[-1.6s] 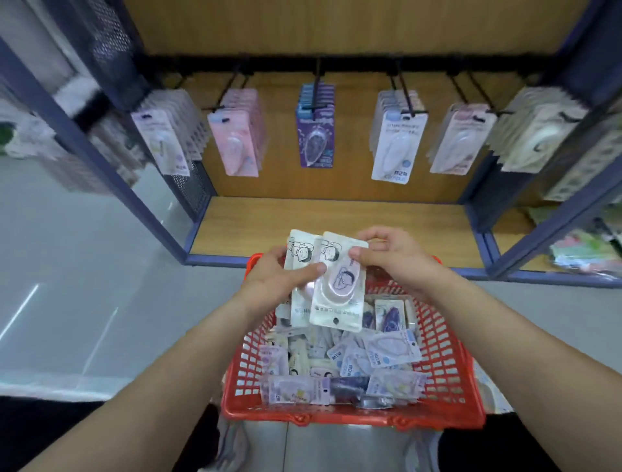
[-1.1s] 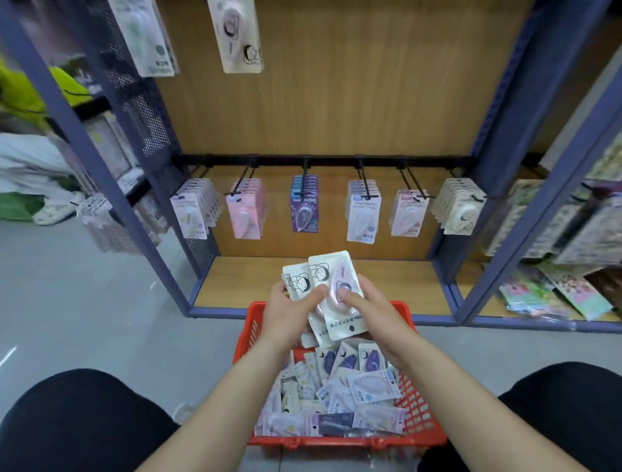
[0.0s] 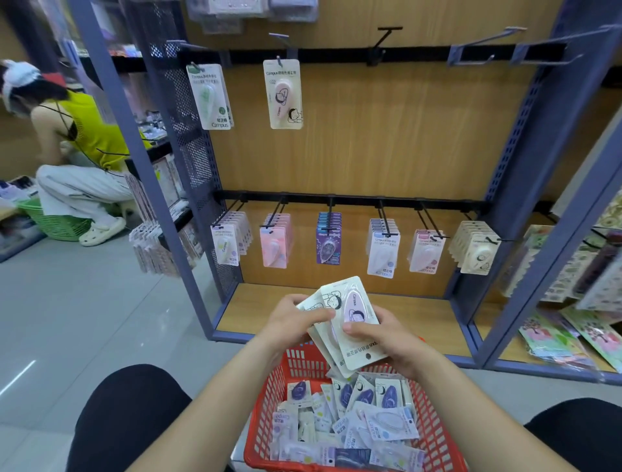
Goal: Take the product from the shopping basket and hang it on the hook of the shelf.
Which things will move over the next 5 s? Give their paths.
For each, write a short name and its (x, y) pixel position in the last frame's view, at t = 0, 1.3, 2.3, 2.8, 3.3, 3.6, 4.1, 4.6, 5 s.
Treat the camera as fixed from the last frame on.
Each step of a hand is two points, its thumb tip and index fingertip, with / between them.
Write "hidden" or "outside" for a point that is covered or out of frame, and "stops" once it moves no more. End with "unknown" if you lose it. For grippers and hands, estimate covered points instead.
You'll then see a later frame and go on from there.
pink correction tape pack: (326, 316) (344, 349) (345, 393) (351, 364) (341, 307) (309, 215) (260, 190) (291, 206) (273, 116)
pink correction tape pack: (354, 321) (338, 319) (333, 339) (322, 327) (295, 283) (244, 219) (243, 207) (253, 233) (231, 205)
purple correction tape pack: hidden hidden hidden hidden hidden hidden hidden (259, 202) (238, 172)
left hand: (340, 314)/(316, 304) (340, 318)/(323, 318) (340, 345)/(333, 337) (332, 335)/(327, 323) (306, 288)/(289, 278) (256, 221)/(240, 207) (256, 213)/(246, 200) (262, 236)/(252, 220) (242, 209)/(228, 192)
right hand: (339, 329)/(338, 314) (361, 319)/(384, 320) (362, 344)/(363, 317) (366, 330)/(367, 321) (342, 322)/(345, 301) (321, 228)/(322, 214) (277, 202)/(271, 192) (302, 218)/(302, 209) (290, 128)/(292, 111)

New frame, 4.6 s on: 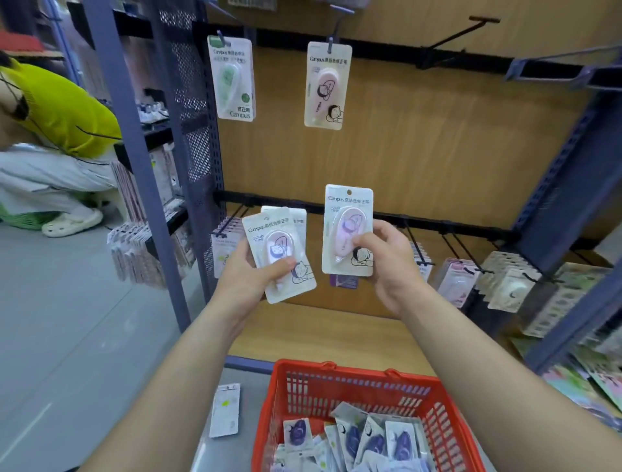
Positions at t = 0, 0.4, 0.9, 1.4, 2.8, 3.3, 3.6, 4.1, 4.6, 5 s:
pink correction tape pack: (348, 231) (340, 109) (322, 80) (317, 83) hidden hidden hidden hidden hidden hidden
pink correction tape pack: (280, 255) (255, 217) (247, 208) (251, 207) (330, 85) stops
purple correction tape pack: (294, 218) (272, 178) (265, 173) (271, 179) (268, 206) (335, 271) (375, 287) (418, 197) (449, 91) (442, 101)
left hand: (296, 262)/(282, 238) (272, 224)/(256, 201) (264, 214)/(246, 190) (275, 214)/(255, 191) (267, 208)/(257, 195) (336, 275)/(329, 263) (375, 291)/(368, 280) (380, 205)/(367, 185) (340, 185)/(328, 164) (342, 191)/(332, 171)
right hand: (349, 243)/(348, 231) (345, 129)/(350, 108) (336, 88)/(342, 75) (273, 208)/(275, 209) (323, 164)/(324, 168) (345, 277)/(347, 269) (385, 293)/(384, 286) (431, 201)/(428, 195) (463, 92)/(459, 87) (455, 98)/(452, 93)

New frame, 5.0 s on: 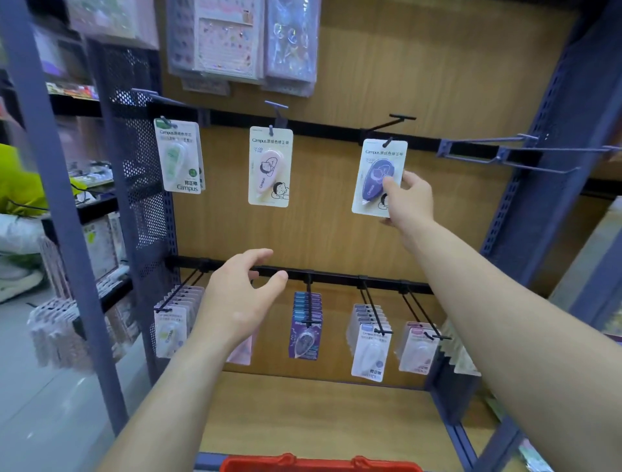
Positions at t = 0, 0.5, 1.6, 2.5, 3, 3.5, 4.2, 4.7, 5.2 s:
pink correction tape pack: outside outside outside (261, 386) (274, 186) (267, 159) (266, 162) (267, 157) (267, 164)
left hand: (281, 270)/(272, 248) (212, 403)/(199, 376) outside (263, 395)/(251, 367) (268, 188)/(256, 164) (260, 164)/(264, 142) (262, 157)/(267, 143) (258, 150)/(265, 144) (262, 157)/(265, 147)
right hand: (388, 178)/(385, 173) (257, 377)/(268, 364) (214, 467)/(220, 461) (280, 375)/(283, 377) (330, 279)/(331, 269) (331, 278)/(332, 268) (320, 286)/(321, 277) (320, 285)/(320, 278) (318, 277)/(318, 269)

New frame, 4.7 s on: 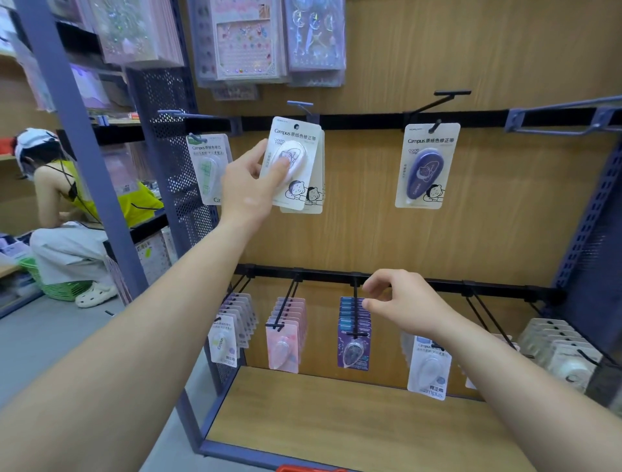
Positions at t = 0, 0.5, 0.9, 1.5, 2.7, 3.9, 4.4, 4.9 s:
left hand: (283, 157)/(290, 148) (289, 162)/(292, 151) (331, 419)/(315, 381) outside outside outside outside/(375, 465) outside
right hand: (362, 298)/(363, 290) (359, 289)/(359, 279) (394, 396)/(394, 379) outside outside outside outside/(390, 465) outside

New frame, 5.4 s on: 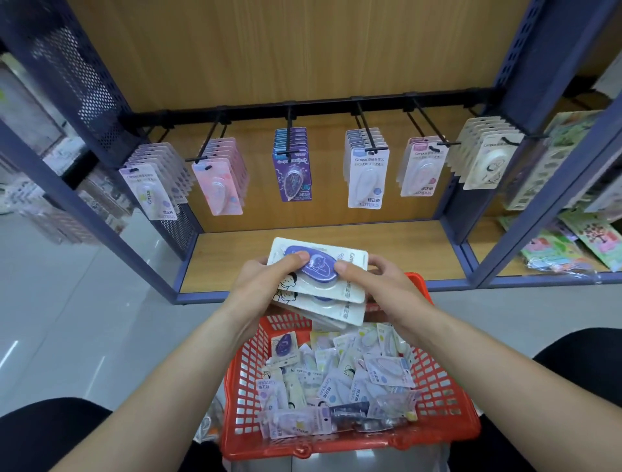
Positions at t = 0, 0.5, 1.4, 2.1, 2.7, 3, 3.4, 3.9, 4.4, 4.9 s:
purple correction tape pack: (318, 269) (352, 257) (356, 243) (319, 180) outside outside outside outside hidden hidden
purple correction tape pack: (321, 306) (348, 301) (304, 249) (279, 204) (164, 4) outside outside outside outside outside
yellow-green correction tape pack: hidden hidden hidden hidden (211, 128) (229, 109) (231, 102) (225, 110) (222, 108) outside
left hand: (309, 257)/(304, 268) (336, 272)/(316, 266) (312, 243)/(308, 245) (301, 207)/(271, 196) (196, 14)/(159, 11) (216, 6)/(182, 1) outside (212, 4)/(180, 4) outside/(187, 10) (196, 20)/(171, 1)
right hand: (331, 266)/(344, 261) (346, 254)/(379, 243) (353, 249)/(358, 243) (341, 209)/(340, 203) outside outside outside outside (226, 40)/(231, 52) outside

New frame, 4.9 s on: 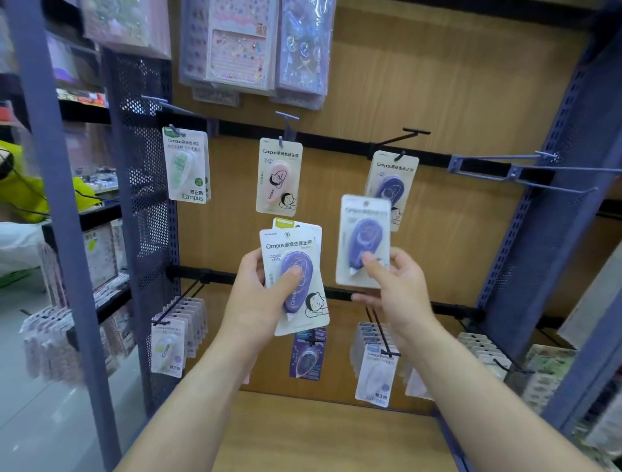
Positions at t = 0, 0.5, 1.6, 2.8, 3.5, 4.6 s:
purple correction tape pack: (363, 241) (402, 186) (389, 176) hidden hidden hidden
purple correction tape pack: (294, 280) (291, 276) (365, 238) (391, 192) stops
yellow-green correction tape pack: (293, 225) (286, 221) (284, 266) (288, 268) (303, 299) (340, 406)
left hand: (297, 270)/(280, 251) (294, 263)/(275, 246) (285, 268)/(274, 250) (289, 271)/(279, 249) (307, 306)/(296, 287) (325, 411)/(334, 393)
right hand: (364, 253)/(365, 252) (405, 196)/(400, 196) (369, 240)/(377, 232) (400, 189)/(407, 182) (371, 296)/(385, 281) (344, 407)/(348, 374)

